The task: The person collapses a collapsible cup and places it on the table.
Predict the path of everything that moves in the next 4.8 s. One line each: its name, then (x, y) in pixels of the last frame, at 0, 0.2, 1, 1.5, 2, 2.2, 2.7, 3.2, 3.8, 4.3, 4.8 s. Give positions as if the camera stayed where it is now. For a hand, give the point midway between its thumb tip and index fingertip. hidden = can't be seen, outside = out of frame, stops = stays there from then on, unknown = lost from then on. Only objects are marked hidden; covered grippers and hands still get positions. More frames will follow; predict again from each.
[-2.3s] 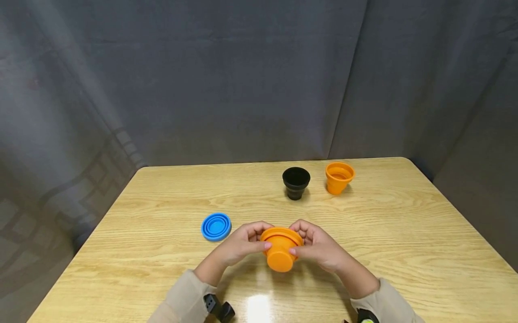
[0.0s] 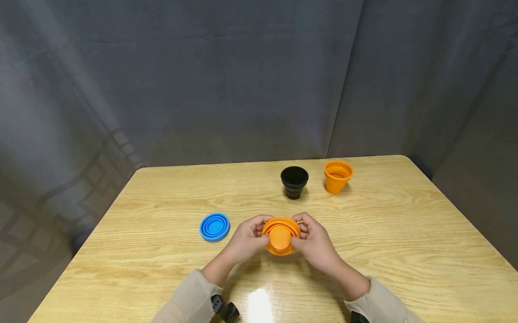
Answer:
orange collapsible cup: (280, 236) (279, 237) (276, 235) (276, 233) (275, 231) (277, 235) (279, 234) (278, 232) (277, 231) (269, 227) (263, 224)
left hand: (277, 232) (276, 233) (272, 232) (272, 232) (272, 234) (273, 237) (277, 238) (278, 232) (279, 233) (272, 228) (265, 225)
right hand: (292, 234) (292, 234) (289, 231) (290, 229) (289, 230) (288, 232) (290, 231) (290, 231) (289, 230) (303, 214) (315, 194)

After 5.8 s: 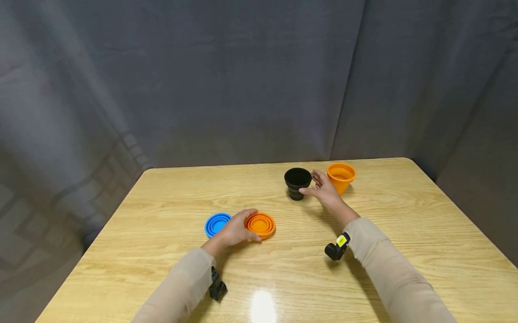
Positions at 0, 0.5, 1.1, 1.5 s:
left hand: (263, 226) (262, 226) (264, 224) (262, 215)

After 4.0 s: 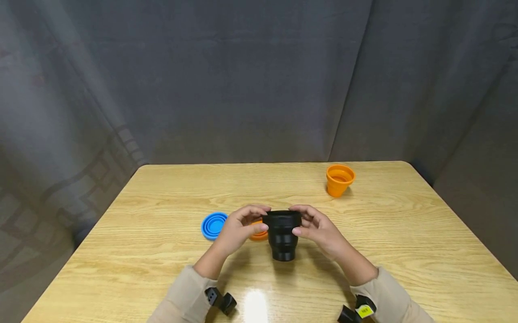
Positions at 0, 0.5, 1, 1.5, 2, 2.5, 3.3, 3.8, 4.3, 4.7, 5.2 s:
black collapsible cup: (282, 234) (280, 235) (281, 240) (279, 244) (281, 245) (283, 245) (281, 239) (279, 232) (281, 229) (282, 231) (284, 237)
left hand: (271, 223) (269, 222) (272, 226) (272, 229) (277, 230) (280, 232) (277, 228) (276, 221) (277, 223) (275, 225) (275, 229)
right hand: (295, 220) (293, 224) (294, 233) (295, 235) (297, 235) (298, 237) (296, 234) (292, 235) (295, 227) (298, 231) (302, 234)

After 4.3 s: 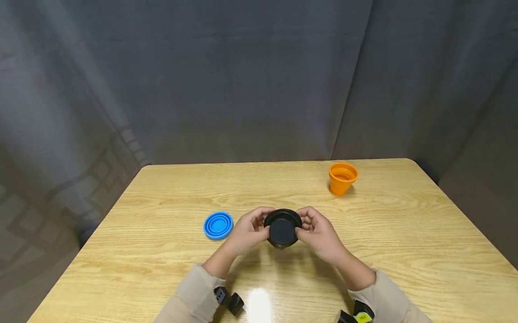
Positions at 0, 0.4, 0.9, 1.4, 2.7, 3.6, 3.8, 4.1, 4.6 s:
black collapsible cup: (282, 228) (284, 230) (285, 236) (285, 240) (284, 236) stops
right hand: (297, 226) (299, 230) (304, 233) (303, 237) (295, 237) (297, 232) stops

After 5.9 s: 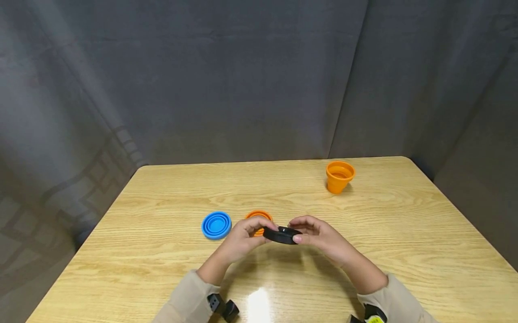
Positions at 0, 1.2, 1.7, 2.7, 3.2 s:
black collapsible cup: (282, 235) (287, 229) (288, 230) (295, 227) (299, 225)
left hand: (276, 237) (284, 230) (288, 230) (298, 227) (302, 226)
right hand: (295, 233) (299, 229) (299, 230) (337, 206) (363, 183)

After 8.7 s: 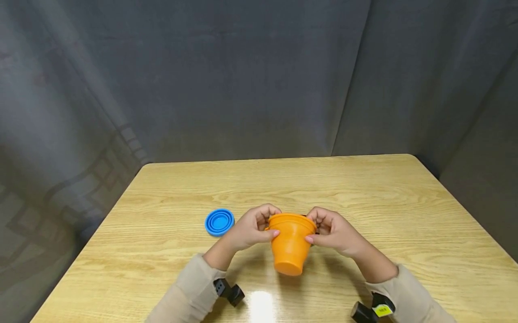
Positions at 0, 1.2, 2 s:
orange collapsible cup: (291, 242) (290, 227) (289, 227)
left hand: (285, 229) (286, 217) (281, 221)
right hand: (309, 236) (303, 229) (307, 224)

